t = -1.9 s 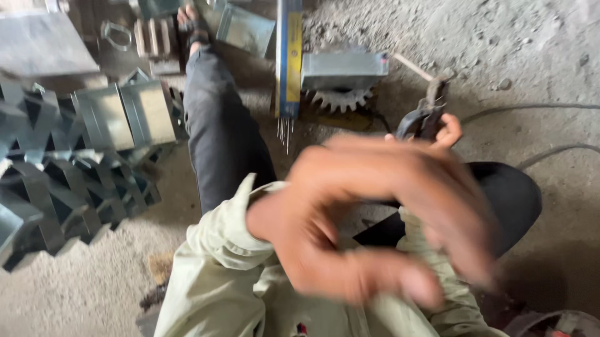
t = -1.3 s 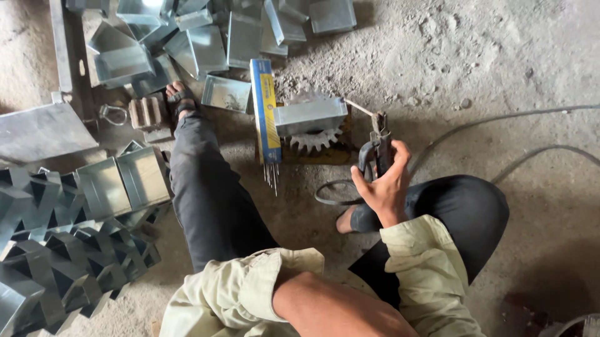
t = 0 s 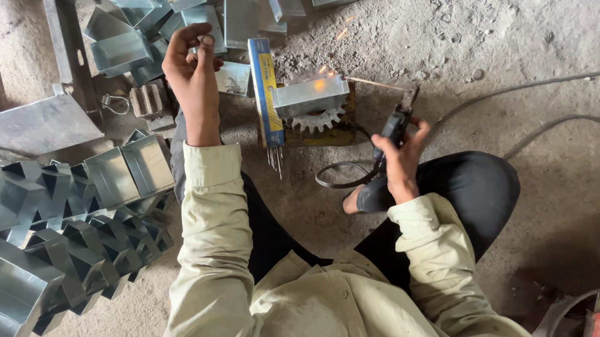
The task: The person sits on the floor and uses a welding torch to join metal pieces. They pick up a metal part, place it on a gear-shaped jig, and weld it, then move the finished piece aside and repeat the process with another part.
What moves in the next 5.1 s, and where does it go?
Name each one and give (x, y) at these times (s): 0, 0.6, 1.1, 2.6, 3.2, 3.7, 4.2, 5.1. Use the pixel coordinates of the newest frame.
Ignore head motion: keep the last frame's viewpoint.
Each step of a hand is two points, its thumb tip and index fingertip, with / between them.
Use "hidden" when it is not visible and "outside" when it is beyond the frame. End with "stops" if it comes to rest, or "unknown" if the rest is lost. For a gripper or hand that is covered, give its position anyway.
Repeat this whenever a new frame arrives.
black welding electrode holder with rod: (397, 126) (383, 128) (383, 129) (388, 123) (375, 127) (384, 124) (383, 122) (407, 120)
left hand: (209, 36)/(209, 29) (220, 44)/(218, 31) (320, 308)/(348, 290) (289, 59)/(274, 31) (287, 63)/(276, 45) (287, 63)/(273, 37) (287, 69)/(291, 63) (258, 50)/(263, 44)
right hand: (377, 137)/(409, 119) (358, 148)/(396, 119) (356, 147)/(397, 116) (365, 142)/(401, 113) (363, 142)/(390, 114) (364, 145)/(397, 113) (364, 147)/(392, 114) (374, 139)/(421, 115)

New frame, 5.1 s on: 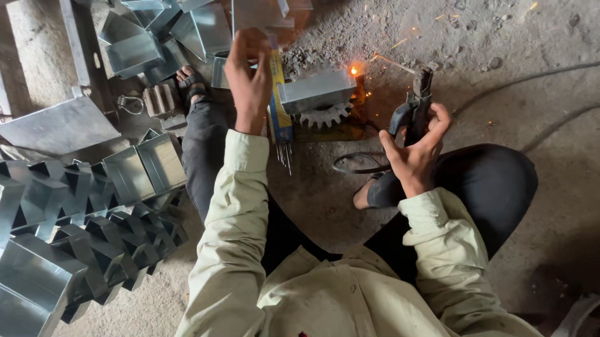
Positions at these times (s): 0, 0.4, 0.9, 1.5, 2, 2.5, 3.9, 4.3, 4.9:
black welding electrode holder with rod: (416, 110) (417, 111) (418, 114) (398, 124) (396, 127) (391, 128) (408, 127) (416, 113) (394, 120)
galvanized sheet-metal box: (317, 91) (317, 91) (324, 80) (320, 63) (320, 64) (321, 65) (313, 84) (320, 70) (324, 91)
left hand: (262, 45)/(266, 38) (287, 43)/(291, 38) (325, 96)/(314, 75) (316, 63)/(321, 66) (318, 59)/(319, 62) (315, 66)/(317, 69) (321, 86)/(320, 75) (323, 78)/(332, 71) (304, 66)/(310, 50)
right hand: (382, 131)/(431, 105) (383, 130)/(431, 108) (384, 134)/(430, 112) (368, 146)/(413, 110) (369, 143)/(410, 112) (367, 150)/(405, 113) (373, 145)/(416, 117) (377, 134)/(422, 107) (365, 137)/(411, 105)

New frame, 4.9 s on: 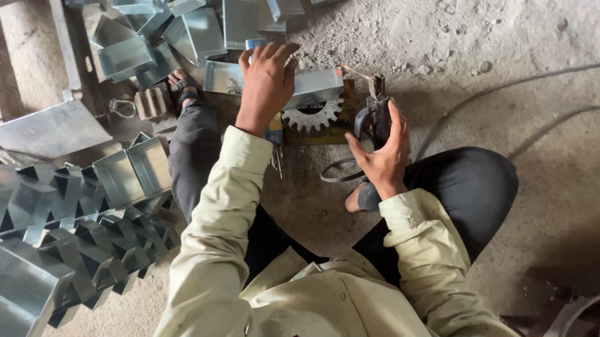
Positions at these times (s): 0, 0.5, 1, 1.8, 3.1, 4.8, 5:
black welding electrode holder with rod: (377, 117) (377, 115) (377, 115) (390, 114) (372, 120) (391, 127) (394, 124)
galvanized sheet-metal box: (307, 87) (307, 87) (307, 87) (312, 78) (300, 73) hidden hidden
left hand: (288, 65)/(294, 49) (264, 59)/(258, 53) (253, 63)/(249, 65) (313, 90)/(304, 70) (301, 73)/(305, 78) (128, 5)/outside (162, 138)/(158, 134)
right hand: (349, 134)/(392, 102) (349, 134)/(391, 102) (349, 132)/(391, 100) (357, 131)/(406, 101) (350, 139)/(385, 106) (362, 138)/(405, 109) (365, 138)/(405, 112)

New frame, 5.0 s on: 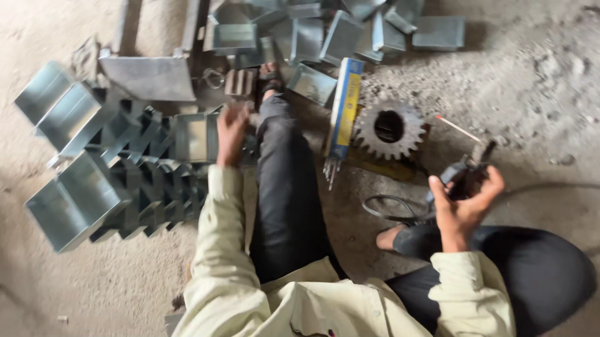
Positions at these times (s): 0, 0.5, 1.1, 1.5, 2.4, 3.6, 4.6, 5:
black welding electrode holder with rod: (469, 176) (454, 174) (465, 179) (461, 174) (456, 169) (468, 169) (454, 166) (453, 164)
galvanized sheet-metal box: (221, 137) (221, 136) (219, 47) (388, 96) (395, 119) (400, 112) (393, 101) (393, 100)
left hand: (247, 111)/(245, 106) (243, 160)/(234, 151) (223, 84)/(191, 57) (376, 109)/(382, 78) (382, 93)/(393, 84) (399, 121)/(396, 100) (393, 99)/(392, 105) (395, 100)/(394, 102)
right hand: (434, 179)/(484, 169) (428, 178)/(472, 166) (432, 179)/(483, 167) (431, 174)/(483, 164) (425, 172)/(477, 157) (433, 169)/(491, 160) (423, 172)/(474, 156) (423, 173)/(473, 156)

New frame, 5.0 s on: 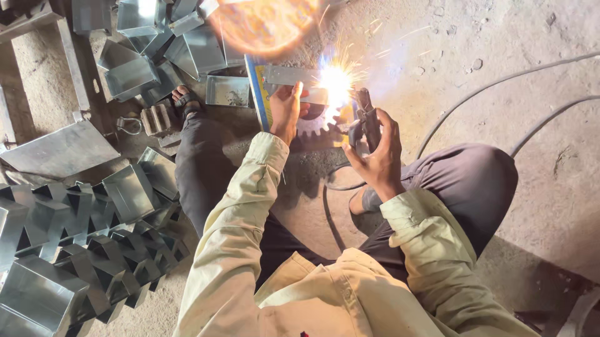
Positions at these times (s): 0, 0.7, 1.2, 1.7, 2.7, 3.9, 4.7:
black welding electrode holder with rod: (367, 124) (383, 116) (383, 118) (370, 125) stops
galvanized sheet-metal box: (299, 83) (295, 84) (295, 81) (304, 98) hidden (306, 86) (301, 86)
left hand: (300, 83)/(301, 85) (296, 78)/(296, 80) (302, 83)/(309, 80) (304, 85)/(310, 78) (255, 62)/(247, 61) (304, 81)/(298, 91) (278, 75)/(277, 96)
right hand: (347, 144)/(379, 110) (355, 135)/(399, 106) (353, 137)/(395, 107) (347, 142)/(382, 109) (350, 142)/(384, 110) stops

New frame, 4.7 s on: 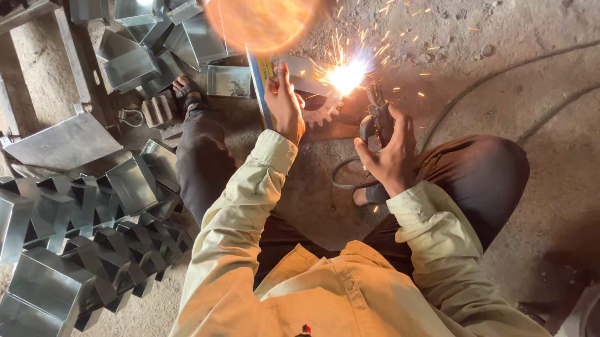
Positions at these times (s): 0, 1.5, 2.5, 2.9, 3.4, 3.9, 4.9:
black welding electrode holder with rod: (380, 120) (393, 125) (390, 128) (398, 122) (381, 125) stops
galvanized sheet-metal box: (133, 183) (133, 183) (123, 164) (191, 34) (310, 97) stops
left hand: (281, 64)/(281, 86) (97, 86)/(103, 67) (137, 174)/(115, 166) (187, 63)/(168, 36) (310, 108)/(305, 81) (288, 80)/(282, 53) (266, 69)/(261, 51)
right hand: (360, 138)/(391, 105) (368, 140)/(404, 116) (368, 142)/(402, 114) (372, 132)/(409, 105) (355, 139)/(395, 107) stops

